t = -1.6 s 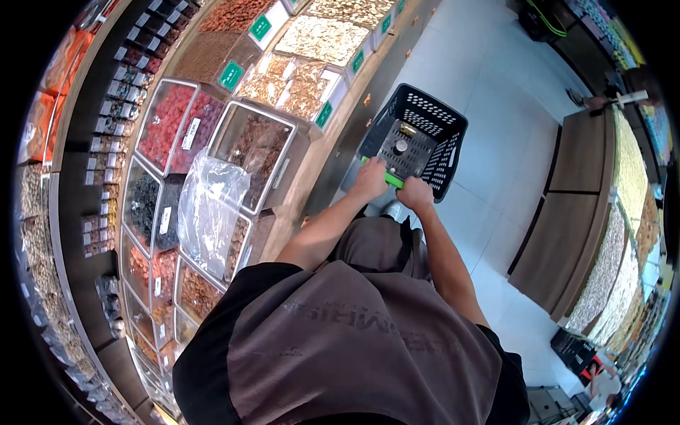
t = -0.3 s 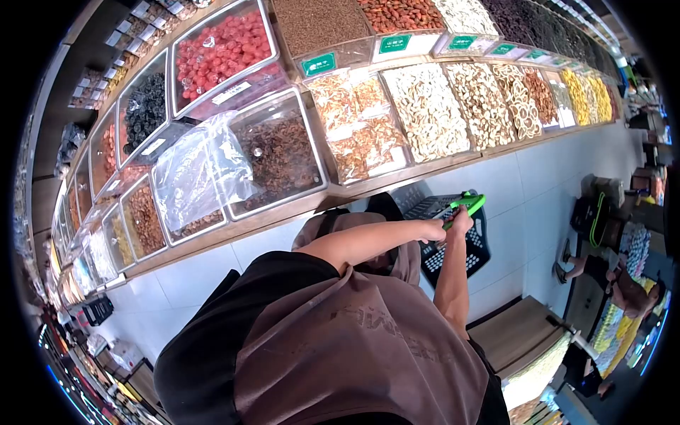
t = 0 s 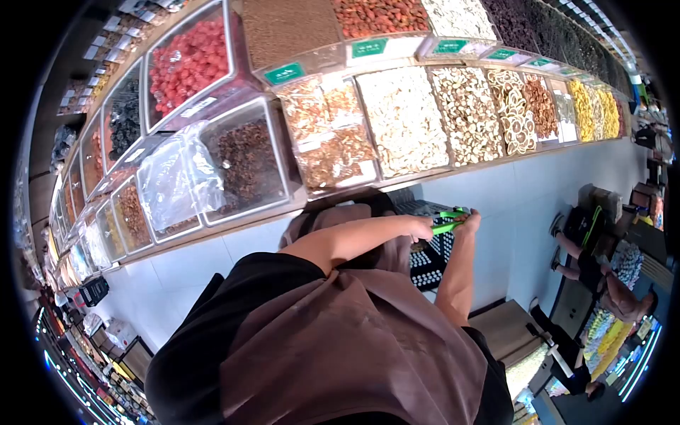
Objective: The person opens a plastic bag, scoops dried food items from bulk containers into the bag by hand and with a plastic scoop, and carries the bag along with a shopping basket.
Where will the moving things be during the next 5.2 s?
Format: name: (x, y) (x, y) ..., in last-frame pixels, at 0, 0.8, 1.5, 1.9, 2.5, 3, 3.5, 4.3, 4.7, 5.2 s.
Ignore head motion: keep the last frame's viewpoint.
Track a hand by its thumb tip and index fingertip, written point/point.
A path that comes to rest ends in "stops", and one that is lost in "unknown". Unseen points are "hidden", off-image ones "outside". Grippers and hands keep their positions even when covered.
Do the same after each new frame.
black shopping basket with green handle: (433, 242) (444, 212) (446, 199) stops
clear plastic bag: (178, 178) (178, 178) (169, 186) (260, 134) (262, 131) (277, 142) (303, 111) (324, 106) stops
left hand: (428, 241)/(430, 233) (434, 198)/(438, 191) (196, 169)/(192, 170) (212, 160)/(215, 140) (170, 147)/(172, 137) (282, 123)/(282, 136) (266, 113)/(272, 120) (300, 100)/(308, 102) (302, 110)/(309, 112) (311, 109)/(317, 111)
right hand: (473, 208)/(466, 208) (484, 164)/(475, 157) (474, 120)/(491, 134) (327, 106)/(341, 96) (325, 109)/(329, 113) (300, 146)/(322, 147) (371, 11)/outside outside outside outside

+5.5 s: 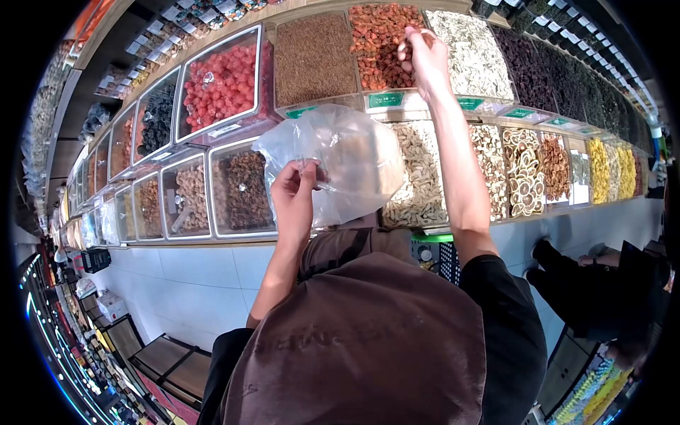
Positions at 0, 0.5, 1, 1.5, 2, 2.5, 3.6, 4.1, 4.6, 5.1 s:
clear plastic bag: (331, 161) (311, 177) (262, 176) (251, 175) (271, 171) (271, 180) (251, 178) (232, 190) (226, 184) (240, 170)
left hand: (311, 164)/(320, 165) (300, 176)/(309, 178) (242, 173)/(248, 174) (246, 176)/(241, 173) (252, 155)/(258, 158) (213, 172)/(226, 163) (208, 179)/(218, 163) (204, 181)/(211, 163) (190, 192)/(195, 173) (200, 181)/(207, 163)
right hand: (408, 32)/(403, 39) (313, 151)/(316, 154) (282, 141)/(289, 138) (350, 50)/(350, 45) (281, 158)/(283, 146) (368, 68)/(393, 51) (413, 32)/(422, 39) (241, 135)/(244, 145) (301, 66)/(299, 73) (386, 51)/(408, 42)

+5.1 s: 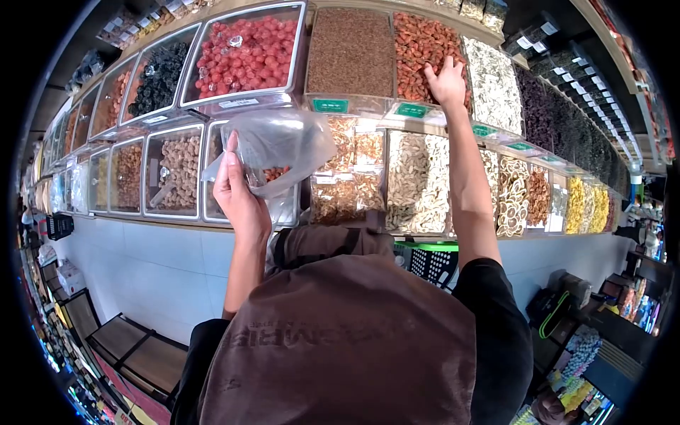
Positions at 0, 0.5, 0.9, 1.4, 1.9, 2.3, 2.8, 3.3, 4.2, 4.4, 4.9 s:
clear plastic bag: (278, 152) (271, 155) (266, 159) (264, 169) (275, 160) (279, 156) (268, 157) (262, 167) (282, 163) (281, 163) (267, 189)
left hand: (229, 155)/(236, 135) (227, 159)/(232, 137) (234, 156)/(243, 135) (232, 162)/(242, 142) (228, 160)/(236, 137) (231, 156)/(239, 136) (233, 158)/(240, 137) (241, 156)/(250, 138) (243, 158)/(252, 138) (239, 162)/(245, 140) (228, 183)/(233, 161)
right hand: (427, 66)/(447, 63) (453, 56)/(450, 62) (376, 58)/(375, 76) (267, 188)/(271, 174) (415, 72)/(442, 58) (434, 60)/(447, 63) (457, 51)/(459, 61) (261, 143)/(261, 146) (419, 77)/(445, 70) (429, 66)/(443, 71) (445, 54)/(439, 62)

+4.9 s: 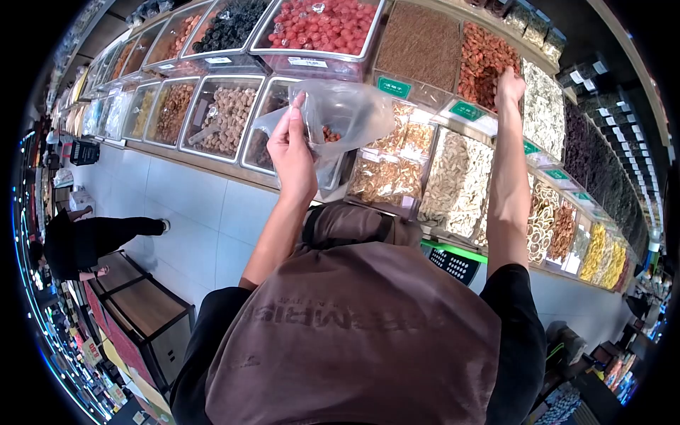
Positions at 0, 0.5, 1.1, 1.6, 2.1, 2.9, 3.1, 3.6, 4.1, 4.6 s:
black shopping basket with green handle: (454, 263) (454, 263) (454, 263) (454, 263) (454, 263) (454, 263) (454, 263) (454, 263) (436, 287) (413, 321)
clear plastic bag: (335, 120) (317, 121) (358, 154) (370, 270) (382, 284) (393, 267) (382, 261) (390, 260) stops
left hand: (294, 111)/(302, 97) (257, 124)/(268, 105) (196, 197)/(217, 154) (310, 370)/(334, 362) (351, 340)/(349, 335) (410, 290)/(407, 284) (405, 268)/(399, 264) (429, 274)/(432, 269) (488, 280)/(490, 279) (413, 315)/(414, 314)
right hand: (506, 67)/(499, 73) (283, 126)/(286, 125) (319, 232)/(351, 217) (336, 368)/(342, 361) (374, 361)/(366, 353) (408, 300)/(405, 300) (402, 284)/(395, 287) (396, 277)/(394, 279) (464, 251)/(466, 244) (372, 309)/(373, 309)

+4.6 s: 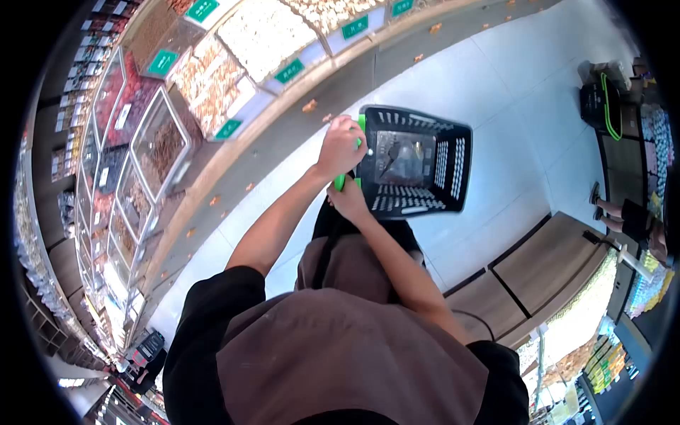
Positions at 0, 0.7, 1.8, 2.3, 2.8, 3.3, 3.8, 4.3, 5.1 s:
black shopping basket with green handle: (412, 161) (359, 235) (217, 317) (193, 312) (177, 317) (165, 320) (156, 325) (157, 333) (153, 338)
left hand: (362, 143)/(361, 141) (324, 267)/(317, 266) (258, 327)/(257, 325) (221, 321)/(223, 321) (200, 326)/(203, 327) (183, 327)/(187, 328) (170, 328)/(173, 329) (165, 332)/(168, 332) (160, 338)/(164, 339)
right hand: (330, 186)/(332, 186) (312, 270)/(319, 262) (240, 317)/(240, 313) (210, 319)/(210, 315) (190, 322)/(192, 320) (175, 322)/(176, 320) (161, 325)/(162, 323) (158, 327)/(159, 325) (155, 334)/(154, 333)

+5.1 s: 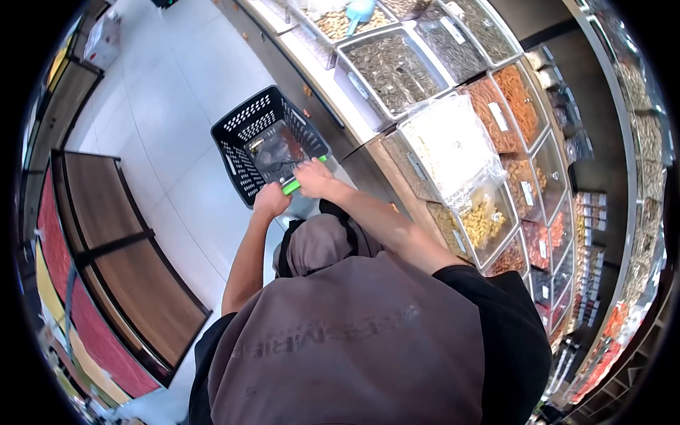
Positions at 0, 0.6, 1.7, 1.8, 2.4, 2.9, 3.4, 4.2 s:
black shopping basket with green handle: (270, 147) (271, 128) (310, 124) (312, 119) (310, 100) stops
clear plastic bag: (455, 149) (455, 149) (455, 149) (454, 149) (435, 126) (416, 123) (428, 115) (426, 116)
left hand: (289, 196)/(279, 195) (296, 143)/(283, 151) (335, 89)/(333, 95) (337, 94)/(335, 103) (423, 73)/(417, 73) (408, 73)/(400, 79) (413, 64)/(405, 67) (413, 62)/(406, 66)
right hand: (305, 187)/(303, 178) (375, 172)/(379, 167) (422, 127)/(427, 120) (444, 138)/(459, 129) (440, 119)/(444, 113) (507, 114)/(510, 113) (528, 92)/(535, 101) (532, 95)/(537, 101)

